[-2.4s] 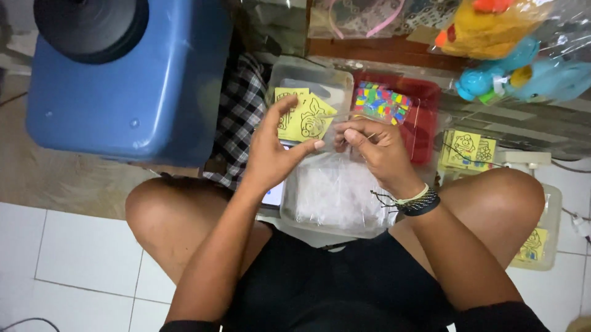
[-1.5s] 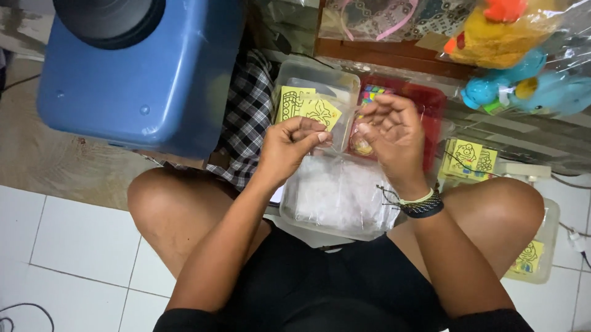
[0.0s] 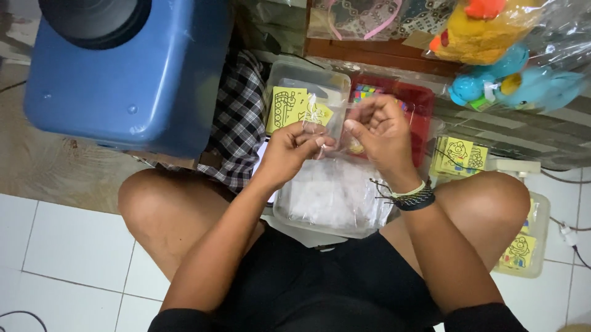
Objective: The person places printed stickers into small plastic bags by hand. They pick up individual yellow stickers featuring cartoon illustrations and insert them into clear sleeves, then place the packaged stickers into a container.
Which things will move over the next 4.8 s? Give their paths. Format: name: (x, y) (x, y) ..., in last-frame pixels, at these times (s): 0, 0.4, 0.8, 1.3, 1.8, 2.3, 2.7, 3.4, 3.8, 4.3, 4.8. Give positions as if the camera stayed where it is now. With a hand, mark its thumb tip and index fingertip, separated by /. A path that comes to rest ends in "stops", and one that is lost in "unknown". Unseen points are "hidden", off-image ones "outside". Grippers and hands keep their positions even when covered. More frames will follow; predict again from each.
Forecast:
clear plastic sleeve: (334, 148) (335, 148) (337, 136) (333, 152) (331, 97) (293, 77) (285, 82) (301, 77) (310, 87) (318, 97) (318, 106)
yellow fish sticker: (313, 113) (313, 113) (313, 113) (313, 113) (313, 113) (313, 113) (296, 111) (322, 109) (404, 60) (425, 62) (379, 87)
left hand: (323, 140)/(326, 131) (319, 143)/(327, 133) (318, 144)/(327, 132) (319, 144)/(329, 130) (309, 135)/(314, 120) (279, 124)/(278, 105) (278, 122)/(280, 103) (283, 124)/(285, 109) (298, 128)/(298, 117) (304, 135)/(305, 125) (307, 141)/(310, 130)
right hand: (346, 123)/(359, 103) (345, 135)/(355, 107) (352, 126)/(361, 98) (336, 148)/(336, 127) (369, 107)/(374, 92) (302, 135)/(303, 99) (311, 126)/(299, 103) (364, 109)/(341, 113) (412, 111)/(409, 74) (442, 74)/(453, 74) (405, 87)/(412, 63)

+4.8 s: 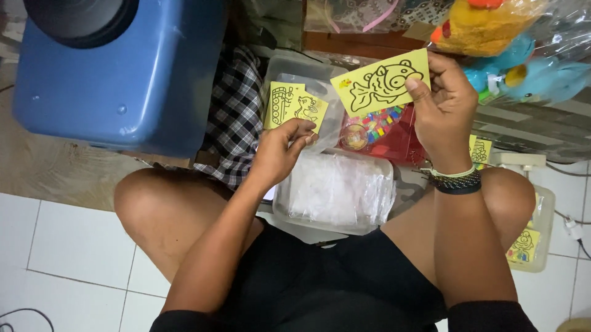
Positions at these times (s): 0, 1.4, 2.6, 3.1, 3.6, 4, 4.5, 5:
clear plastic sleeve: (319, 103) (328, 118) (326, 115) (325, 124) (320, 126) (324, 122) (324, 118) (319, 128)
yellow fish sticker: (383, 83) (351, 107) (343, 109) (327, 126) (312, 137) (317, 138) (319, 135) (313, 138)
right hand: (409, 82)/(417, 58) (373, 93)/(375, 82) (375, 94)/(382, 84) (349, 107)/(353, 99) (343, 123)/(343, 114) (345, 112)/(359, 74) (350, 109)/(356, 90) (345, 110)/(346, 110)

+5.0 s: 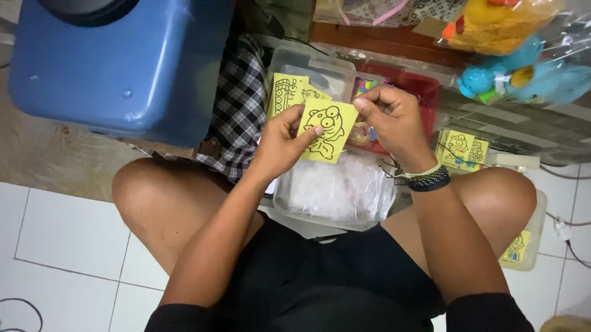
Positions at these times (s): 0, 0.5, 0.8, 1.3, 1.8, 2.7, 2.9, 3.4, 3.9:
clear plastic sleeve: (329, 120) (316, 106) (306, 104) (307, 105) (316, 106) (342, 130) (339, 131) (331, 121) (326, 136)
yellow fish sticker: (326, 130) (313, 120) (305, 120) (305, 120) (311, 121) (337, 139) (335, 139) (328, 131) (326, 137)
multicolored paint strip: hidden hidden hidden hidden hidden (365, 117) (348, 123) (329, 123) (334, 143)
left hand: (319, 133)/(319, 117) (302, 122)/(301, 111) (296, 119)/(293, 107) (295, 122)/(292, 109) (303, 123)/(300, 113) (327, 142)/(327, 134) (327, 143)/(326, 134) (320, 134)/(319, 124) (326, 136)/(325, 118)
right hand: (356, 103)/(356, 103) (380, 114)/(388, 103) (376, 122)/(377, 113) (377, 120)/(377, 115) (406, 112)/(407, 104) (373, 106)/(375, 102) (360, 108)/(357, 106) (380, 91)/(399, 60) (344, 125)/(338, 125)

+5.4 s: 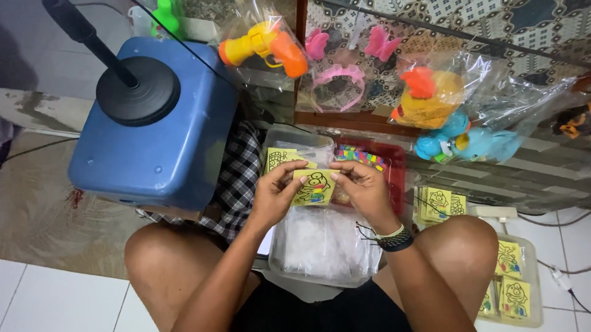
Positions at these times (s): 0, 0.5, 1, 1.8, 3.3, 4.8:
clear plastic sleeve: (314, 184) (314, 189) (316, 183) (321, 168) (347, 180) hidden
yellow fish sticker: (314, 186) (314, 190) (316, 183) (321, 168) (347, 180) hidden
multicolored paint strip: (318, 194) (318, 197) (322, 191) (327, 175) (356, 187) hidden
left hand: (306, 182)/(308, 163) (301, 177)/(301, 175) (304, 180)/(304, 179) (307, 187)/(307, 174) (289, 179)/(289, 174) (268, 244)/(268, 231)
right hand: (330, 177)/(329, 164) (331, 176)/(333, 175) (333, 173)/(336, 158) (337, 164)/(340, 164) (357, 169)/(356, 166) (460, 260)/(467, 255)

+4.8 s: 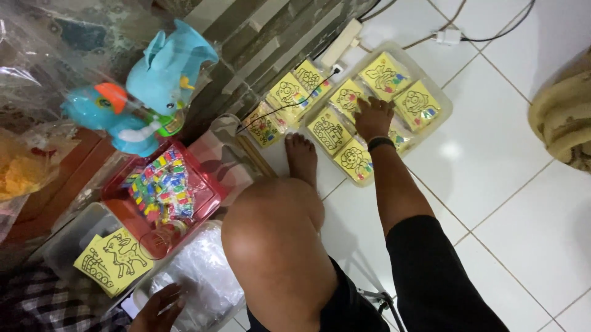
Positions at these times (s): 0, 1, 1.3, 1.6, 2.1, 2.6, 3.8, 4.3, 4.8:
clear plastic sleeve: hidden hidden hidden (126, 305) (81, 326) (80, 310) (81, 328) (88, 318) (82, 329)
left hand: (182, 306)/(178, 291) (196, 261)/(197, 257) (178, 280)/(178, 276) (110, 319)/(112, 311) (69, 321)/(67, 312) (60, 327)/(57, 319) (31, 330)/(35, 321) (52, 327)/outside (48, 320)/(44, 314)
right hand: (354, 114)/(359, 100) (245, 93)/(245, 95) outside (129, 283)/(128, 283) outside/(30, 294) (50, 269)/(51, 267) (59, 306)/(66, 294) (55, 300)/(61, 296) (44, 307)/(45, 296)

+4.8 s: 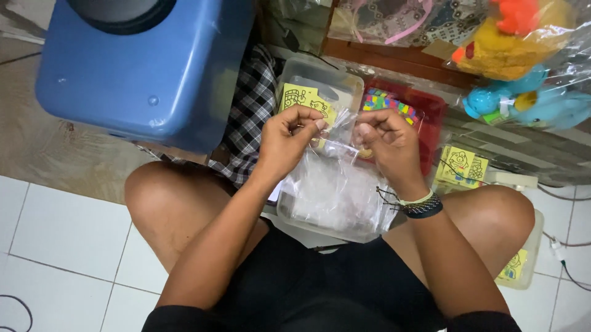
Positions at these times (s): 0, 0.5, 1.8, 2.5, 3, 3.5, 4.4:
clear plastic sleeve: (334, 159) (332, 160) (308, 85) (295, 79) (305, 89) (341, 106) (335, 122)
yellow deer sticker: (320, 108) (320, 108) (320, 108) (306, 123) (365, 97) (376, 87) (332, 131)
left hand: (323, 125)/(321, 117) (319, 121)/(317, 113) (292, 105)/(294, 93) (284, 101)/(287, 87) (291, 108)/(292, 97) (324, 129)/(326, 116) (324, 137)/(324, 133)
right hand: (360, 126)/(360, 119) (341, 159)/(343, 140) (328, 133)/(325, 114) (323, 114)/(318, 93) (391, 92)/(392, 91) (407, 84)/(409, 85) (367, 107)/(364, 93)

